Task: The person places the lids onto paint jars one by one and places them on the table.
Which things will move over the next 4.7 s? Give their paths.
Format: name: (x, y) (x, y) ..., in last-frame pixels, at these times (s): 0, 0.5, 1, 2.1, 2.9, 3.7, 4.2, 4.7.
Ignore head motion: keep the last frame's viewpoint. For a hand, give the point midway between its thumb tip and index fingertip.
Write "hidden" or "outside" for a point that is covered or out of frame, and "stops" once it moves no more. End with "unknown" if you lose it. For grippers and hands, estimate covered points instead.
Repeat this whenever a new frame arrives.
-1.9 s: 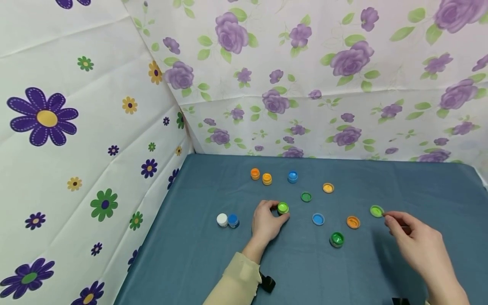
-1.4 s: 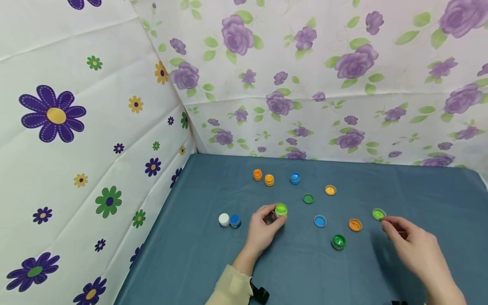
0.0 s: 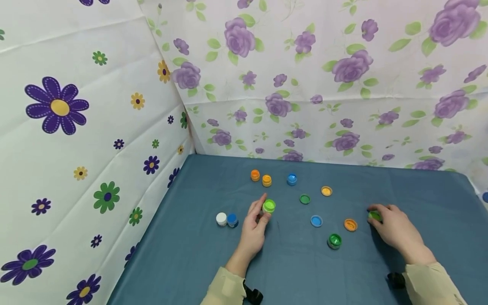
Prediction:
light green paint jar: (268, 207) (275, 209) (283, 213) (288, 219) (287, 221) (285, 221) (285, 222) (288, 225)
light green lid: (375, 216) (343, 204) (310, 208) (298, 218) (294, 220) stops
left hand: (265, 201) (271, 206) (279, 212) (284, 218) (285, 219) (284, 219) (283, 220) (286, 223)
right hand: (362, 212) (335, 201) (301, 205) (292, 217) (289, 220) (294, 217) (289, 219) (288, 224)

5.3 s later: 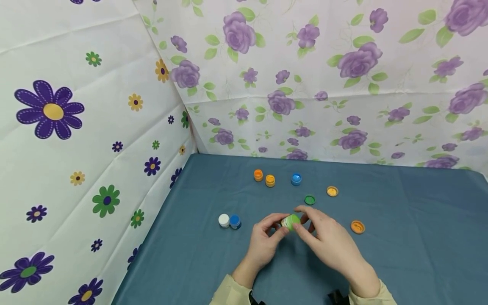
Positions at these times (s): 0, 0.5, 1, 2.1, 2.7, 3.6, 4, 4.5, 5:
light green paint jar: (287, 224) (288, 226) (291, 231) (285, 229) (250, 221) (246, 223) stops
light green lid: (294, 221) (294, 223) (301, 226) (287, 225) (250, 218) (246, 220) stops
left hand: (286, 220) (287, 224) (290, 230) (288, 223) (256, 218) (248, 223) (248, 223) (269, 218) (325, 241)
right hand: (287, 216) (287, 220) (294, 228) (289, 224) (318, 225) (340, 225) (345, 224) (358, 218) (368, 218)

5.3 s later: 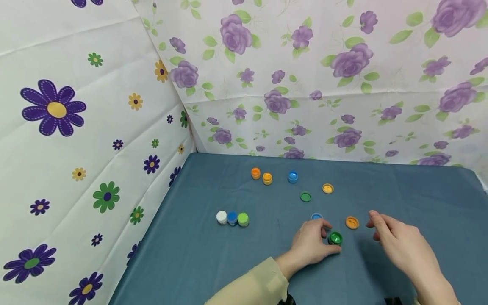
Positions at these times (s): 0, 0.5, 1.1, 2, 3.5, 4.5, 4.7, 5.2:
dark green paint jar: (335, 239) (335, 240) (326, 234) (285, 208) stops
dark green lid: (306, 197) (306, 197) (306, 197) (306, 197) (314, 197) (301, 204) (296, 205) (295, 207)
left hand: (332, 236) (332, 240) (323, 233) (285, 208) stops
right hand: (364, 217) (362, 217) (355, 215) (308, 202) (304, 194) (293, 202) (291, 202) (289, 206)

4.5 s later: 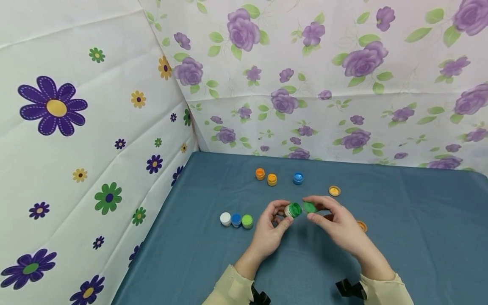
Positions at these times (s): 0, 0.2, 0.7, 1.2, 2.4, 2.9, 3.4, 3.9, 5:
dark green lid: (310, 208) (304, 208) (302, 211) (301, 214) (302, 215) (298, 212) stops
left hand: (288, 209) (289, 209) (289, 210) (290, 212) (292, 214) (290, 211) (290, 213) (292, 218) (293, 218)
right hand: (300, 205) (298, 206) (296, 209) (294, 212) (304, 213) (297, 209) (295, 213) stops

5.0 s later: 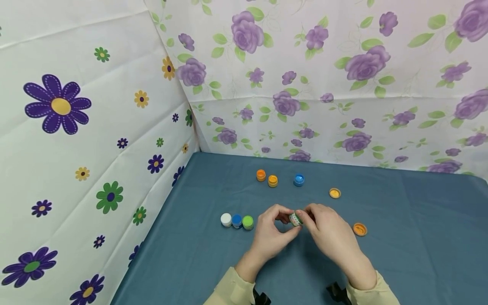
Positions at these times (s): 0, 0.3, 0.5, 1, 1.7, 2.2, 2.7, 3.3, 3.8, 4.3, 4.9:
dark green paint jar: (294, 219) (294, 220) (293, 221) (270, 214) (258, 224) (258, 226) stops
dark green lid: (299, 217) (299, 218) (296, 218) (270, 211) (259, 221) (259, 223) stops
left hand: (294, 219) (295, 216) (295, 217) (272, 211) (260, 223) (260, 225) (260, 226) (252, 182) (257, 175) (259, 175) (255, 173)
right hand: (294, 214) (293, 214) (292, 214) (322, 213) (338, 225) (339, 225) (343, 225) (359, 217) (368, 217) (362, 218) (364, 221)

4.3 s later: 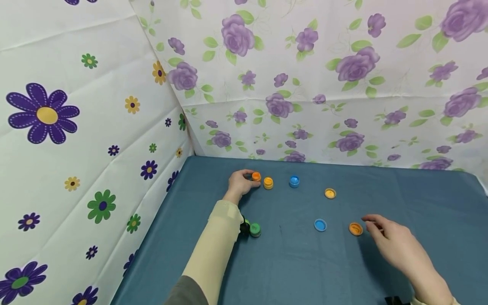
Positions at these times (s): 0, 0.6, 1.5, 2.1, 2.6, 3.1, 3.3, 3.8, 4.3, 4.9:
orange paint jar: (256, 177) (251, 177) (257, 200) (262, 205) (270, 210) (278, 218) (279, 218) (282, 219) (284, 222) (285, 225)
orange lid: (356, 229) (356, 229) (356, 229) (355, 229) (356, 229) (338, 223) (323, 226) (306, 211) (291, 217) (291, 223)
left hand: (254, 177) (250, 175) (255, 197) (258, 199) (267, 204) (276, 214) (276, 212) (279, 213) (282, 215) (283, 218)
right hand: (357, 218) (359, 220) (347, 224) (344, 229) (345, 228) (328, 219) (313, 218) (295, 206) (284, 213) (284, 221)

